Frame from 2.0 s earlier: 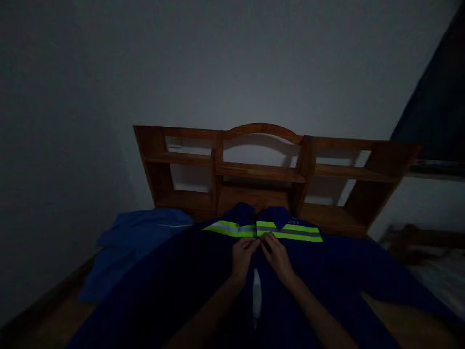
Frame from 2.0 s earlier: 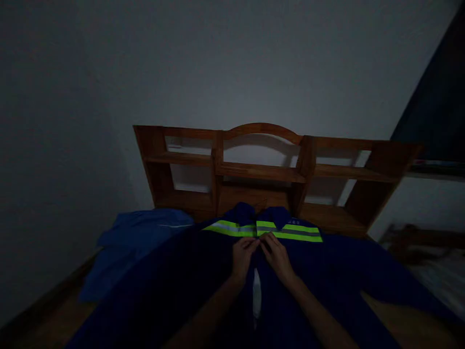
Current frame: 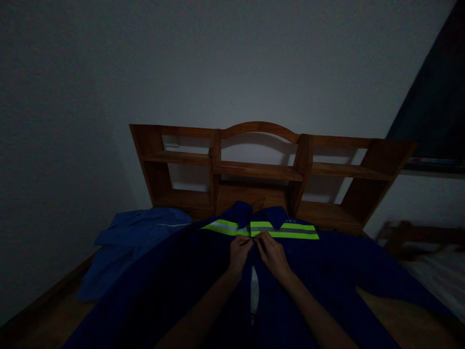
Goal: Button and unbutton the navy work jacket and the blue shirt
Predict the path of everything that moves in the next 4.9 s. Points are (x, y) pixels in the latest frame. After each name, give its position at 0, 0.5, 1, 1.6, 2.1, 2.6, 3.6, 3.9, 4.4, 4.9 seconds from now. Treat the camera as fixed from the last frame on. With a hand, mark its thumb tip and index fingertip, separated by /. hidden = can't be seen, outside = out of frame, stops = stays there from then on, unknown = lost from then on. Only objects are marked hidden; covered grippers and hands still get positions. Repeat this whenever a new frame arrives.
navy work jacket with reflective stripes: (258, 288) (258, 289) (258, 288) (258, 289) (258, 288) (258, 288) (258, 286) (260, 275) (260, 281) (258, 268)
left hand: (254, 241)/(251, 241) (255, 241)/(251, 238) (257, 243)/(252, 238) (258, 243)/(255, 240) (257, 243)/(253, 239) (256, 243)/(253, 239) (190, 224)/(188, 225) (197, 211)/(197, 202) (251, 244)/(256, 244) (251, 256)/(255, 251)

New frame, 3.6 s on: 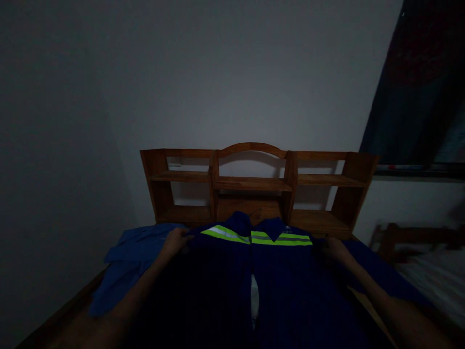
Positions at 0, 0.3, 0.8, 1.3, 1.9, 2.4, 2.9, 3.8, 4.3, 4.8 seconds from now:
navy work jacket with reflective stripes: (258, 293) (259, 281) (259, 286) (257, 275) (256, 283) (257, 282) (257, 283) stops
left hand: (193, 236)/(192, 238) (200, 224)/(199, 216) (250, 253)/(254, 252) (250, 264)/(253, 259) (250, 263)/(252, 259) (252, 258)/(255, 258) (254, 259)/(257, 258) (254, 261)/(253, 255) (256, 258)/(255, 253) (259, 262)/(259, 252)

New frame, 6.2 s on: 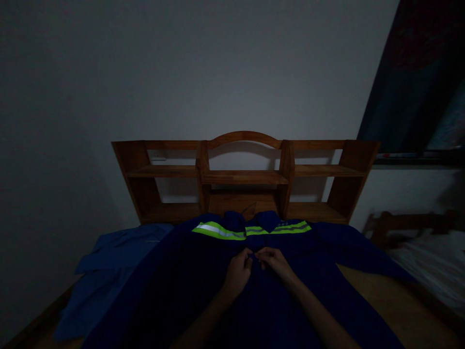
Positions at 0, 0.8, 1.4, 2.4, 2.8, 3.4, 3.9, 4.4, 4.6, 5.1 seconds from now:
navy work jacket with reflective stripes: (254, 288) (255, 288) (254, 289) (255, 289) (254, 289) (254, 289) (254, 290) (254, 289) (254, 287) (255, 300)
left hand: (250, 259)/(255, 254) (249, 257)/(255, 254) (251, 257)/(250, 252) (249, 257)/(252, 258) (250, 257)/(251, 258) (250, 257)/(251, 257) (250, 257)/(252, 257) (250, 256)/(251, 257) (250, 255)/(252, 257) (252, 272)/(254, 272)
right hand: (257, 253)/(257, 258) (257, 254)/(258, 258) (258, 254)/(258, 258) (257, 255)/(257, 258) (256, 255)/(257, 258) (256, 256)/(257, 257) (256, 256)/(257, 257) (256, 257)/(257, 257) (258, 255)/(257, 257) (262, 267)/(259, 266)

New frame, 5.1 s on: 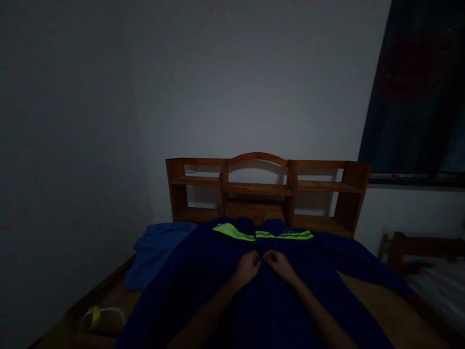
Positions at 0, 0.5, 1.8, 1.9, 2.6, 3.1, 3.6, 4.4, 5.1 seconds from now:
navy work jacket with reflective stripes: (260, 286) (259, 292) (258, 302) stops
left hand: (259, 264)/(261, 265) (239, 295)/(245, 295) (260, 302)/(263, 297) (260, 303)/(262, 297) (258, 300)/(261, 294) (258, 299)/(261, 293) (260, 298)/(259, 298) (257, 300)/(256, 299) (258, 298)/(255, 296)
right hand: (267, 261)/(265, 261) (282, 314)/(272, 312) (269, 304)/(261, 292) (272, 305)/(265, 300) (270, 299)/(266, 296) (266, 297)/(265, 296) (266, 301)/(265, 298) (264, 303)/(262, 299) (265, 303)/(262, 301)

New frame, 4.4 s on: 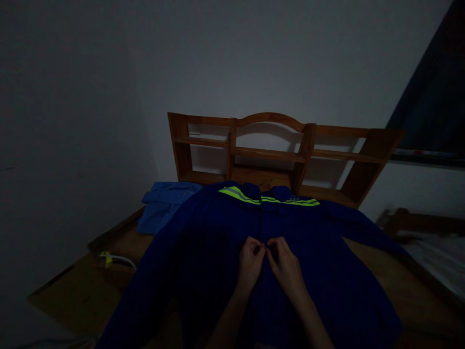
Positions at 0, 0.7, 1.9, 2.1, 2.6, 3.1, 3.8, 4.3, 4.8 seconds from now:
right hand: (270, 249)/(268, 246) (272, 249)/(268, 247) (274, 247)/(270, 247) (273, 247)/(270, 247) (273, 246)/(270, 246) (274, 245)/(273, 247) (275, 245)/(273, 248) stops

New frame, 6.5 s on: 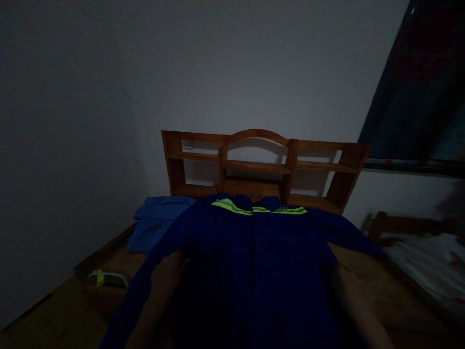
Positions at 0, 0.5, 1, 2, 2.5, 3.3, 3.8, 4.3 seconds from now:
left hand: (190, 258)/(183, 263) (176, 244)/(176, 246) (230, 327)/(231, 317) (192, 278)/(184, 268) (182, 242)/(180, 240) (247, 256)/(251, 249) (274, 275)/(270, 280) (254, 288)/(246, 292)
right hand: (332, 275)/(333, 277) (353, 263)/(352, 265) (313, 330)/(301, 309) (347, 284)/(352, 266) unknown

